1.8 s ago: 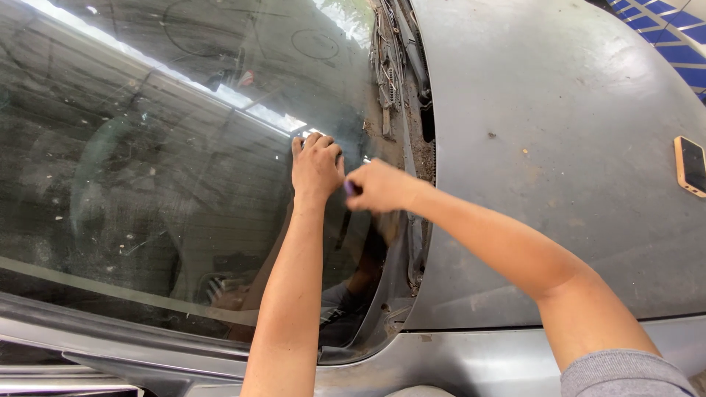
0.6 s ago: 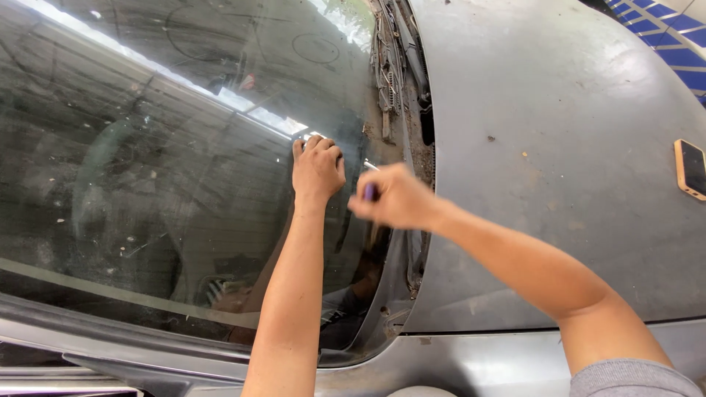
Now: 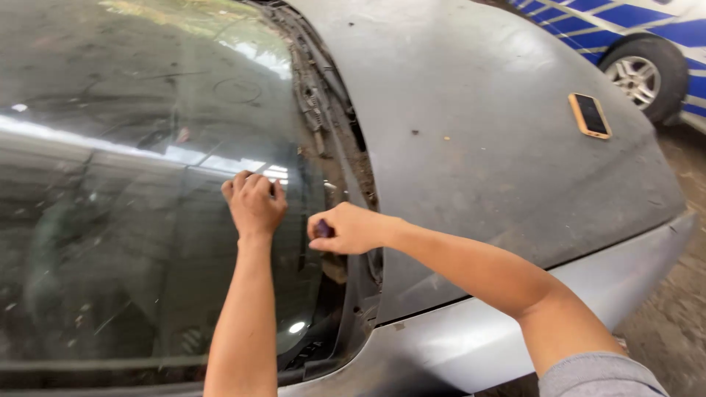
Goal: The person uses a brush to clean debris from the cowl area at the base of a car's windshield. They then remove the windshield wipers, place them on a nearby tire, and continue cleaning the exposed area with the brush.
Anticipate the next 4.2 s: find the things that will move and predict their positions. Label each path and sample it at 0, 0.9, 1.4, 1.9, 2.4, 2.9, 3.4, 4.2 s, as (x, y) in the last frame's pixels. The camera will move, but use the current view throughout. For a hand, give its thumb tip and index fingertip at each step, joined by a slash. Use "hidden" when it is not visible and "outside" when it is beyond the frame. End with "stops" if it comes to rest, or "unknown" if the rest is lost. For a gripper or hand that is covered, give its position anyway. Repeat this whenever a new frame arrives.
paintbrush with purple-tipped handle: (325, 238) (347, 169) (336, 201) (327, 235) (330, 237) (345, 183) (342, 194) (322, 191)
left hand: (275, 184)/(269, 192) (287, 199)/(277, 200) (286, 199)/(278, 200) (282, 198)/(276, 201) (280, 198)/(275, 203) (283, 197)/(276, 206) (283, 198)/(276, 200) (287, 199)/(280, 200)
right hand: (311, 248)/(316, 241) (350, 169)/(350, 161) (336, 199)/(336, 192) (328, 221)/(330, 215) (333, 223)/(337, 215) (351, 175)/(354, 173) (347, 183)/(352, 181) (321, 200)/(321, 195)

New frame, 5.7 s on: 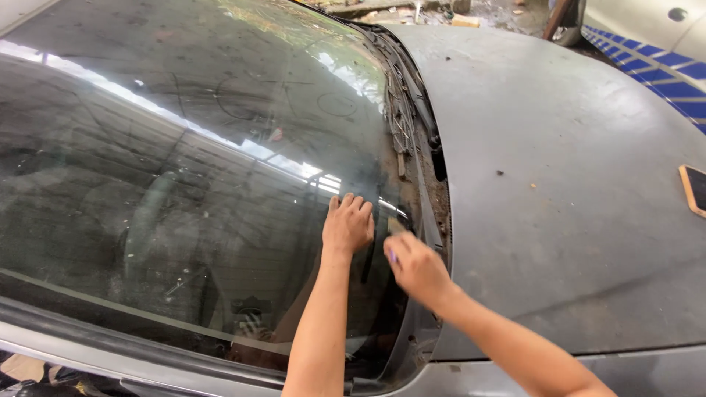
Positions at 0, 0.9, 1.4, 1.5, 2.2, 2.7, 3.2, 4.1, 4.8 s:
paintbrush with purple-tipped handle: (394, 239) (435, 184) (458, 235) (447, 257) (454, 226) (477, 214) (504, 216) (466, 199) (456, 208)
windshield wiper with slotted spoiler: (411, 152) (411, 152) (411, 152) (411, 152) (411, 152) (414, 157) (407, 158) (396, 156) (396, 157)
left hand: (370, 215)/(366, 212) (379, 227)/(379, 214) (407, 241)/(403, 234) (407, 244)/(403, 237) (416, 247)/(414, 240) (443, 229)/(424, 231) (445, 230)/(420, 228) (434, 232)/(417, 231) (432, 230)/(417, 234)
right hand: (387, 253)/(385, 247) (439, 178)/(437, 181) (440, 213)/(455, 218) (424, 237)/(440, 242) (441, 214)/(450, 217) (484, 183)/(484, 195) (519, 192)/(515, 198) (463, 176)/(467, 184) (448, 182)/(454, 191)

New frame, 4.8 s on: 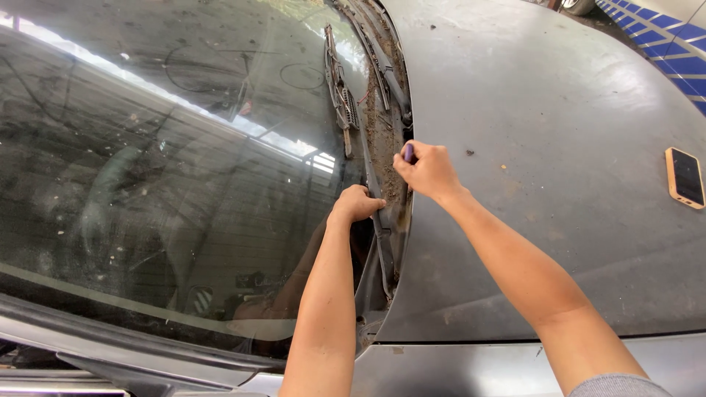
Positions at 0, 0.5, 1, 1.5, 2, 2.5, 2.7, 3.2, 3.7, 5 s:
paintbrush with purple-tipped handle: (407, 182) (446, 181) (442, 184) (453, 162) (455, 170) (458, 171) (459, 170) (414, 171) (172, 275) outside
small dark metal parts: hidden hidden hidden hidden hidden hidden hidden (373, 147) (81, 283) outside
left hand: (385, 205)/(373, 209) (385, 204)/(375, 206) (386, 205)/(373, 203) (392, 183)/(397, 166) (402, 187)/(405, 188) (397, 185)/(405, 182) (393, 172)/(398, 171) (378, 157)/(370, 135) (89, 282)/(85, 267) outside
right hand: (400, 155)/(406, 164) (404, 176)/(412, 174) (409, 183)/(410, 187) (426, 156)/(429, 154) (430, 154)/(431, 160) (430, 156)/(429, 159) (429, 156)/(428, 157) (376, 143)/(380, 138) (75, 281)/(85, 266) outside

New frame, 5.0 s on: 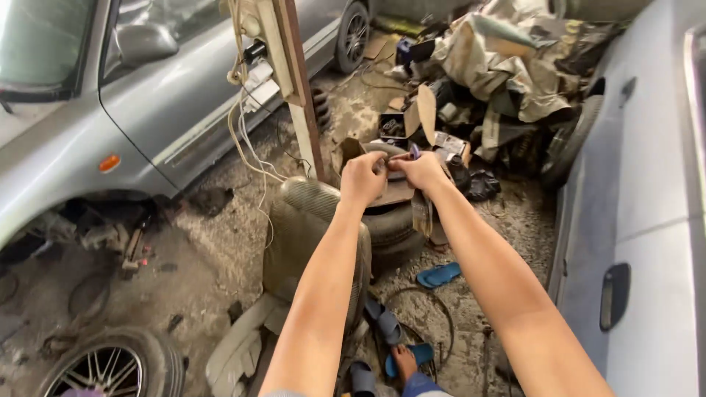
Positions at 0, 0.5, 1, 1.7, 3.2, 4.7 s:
paintbrush with purple-tipped handle: (419, 193) (401, 142) (311, 138) hidden hidden hidden
left hand: (381, 168)/(387, 160) (357, 129)/(355, 121) (286, 142)/(283, 152) unknown
right hand: (390, 165)/(394, 164) (377, 121)/(381, 121) (288, 106)/(294, 120) unknown

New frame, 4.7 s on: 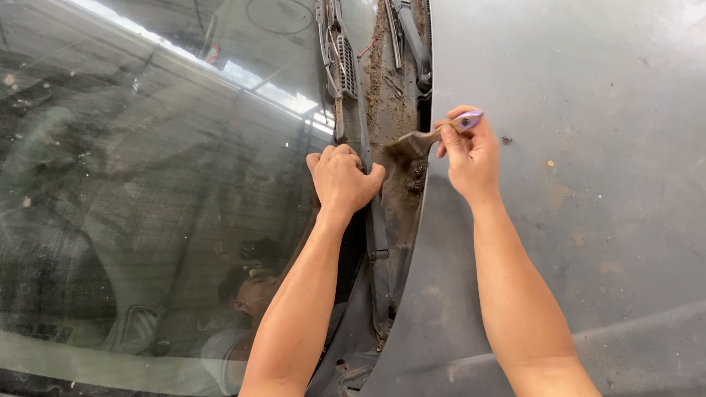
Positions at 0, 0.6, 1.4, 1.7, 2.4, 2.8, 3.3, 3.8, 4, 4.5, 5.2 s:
paintbrush with purple-tipped handle: (430, 137) (439, 135) (431, 150) (418, 177) (418, 154) (459, 113) (433, 91) (406, 180) (393, 203) (414, 148) (434, 102)
left hand: (375, 170)/(360, 177) (371, 166)/(360, 178) (368, 157)/(361, 175) stops
right hand: (448, 125)/(450, 118) (455, 122)/(457, 116) (443, 132)/(452, 132) (421, 157)/(426, 158) (429, 145)/(434, 137) (476, 108)/(488, 104) (440, 73)/(444, 69) (387, 146)/(398, 148) (367, 187)/(377, 178) (390, 141)/(410, 137) (436, 70)/(448, 78)

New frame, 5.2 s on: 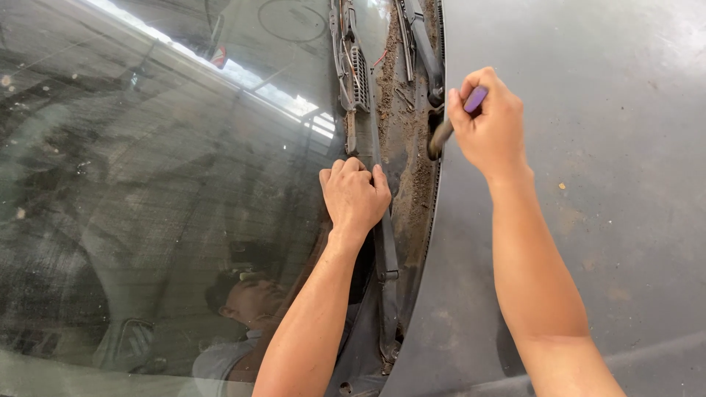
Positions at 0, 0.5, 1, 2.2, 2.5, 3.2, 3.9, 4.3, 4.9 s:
paintbrush with purple-tipped handle: (451, 124) (409, 215) (423, 153) (438, 145) (442, 105) (415, 168) (434, 117) (421, 117) (439, 118)
windshield wiper with slotted spoiler: (367, 110) (367, 110) (367, 110) (367, 110) (367, 110) (367, 110) (367, 110) (382, 103) (379, 111)
left hand: (377, 168)/(370, 190) (377, 170)/(371, 188) (377, 169)/(371, 187) (377, 169)/(370, 187) (376, 169)/(370, 186) (383, 175)/(369, 192) (382, 176)/(370, 193) (399, 181)/(378, 196) (397, 182)/(376, 197)
right hand: (455, 91)/(466, 100) (388, 203)/(398, 197) (403, 130)/(425, 134) (434, 135)/(438, 130) (438, 99)/(444, 97) (417, 151)/(419, 148) (450, 97)/(454, 99) (443, 97)/(444, 102) (465, 90)/(462, 103)

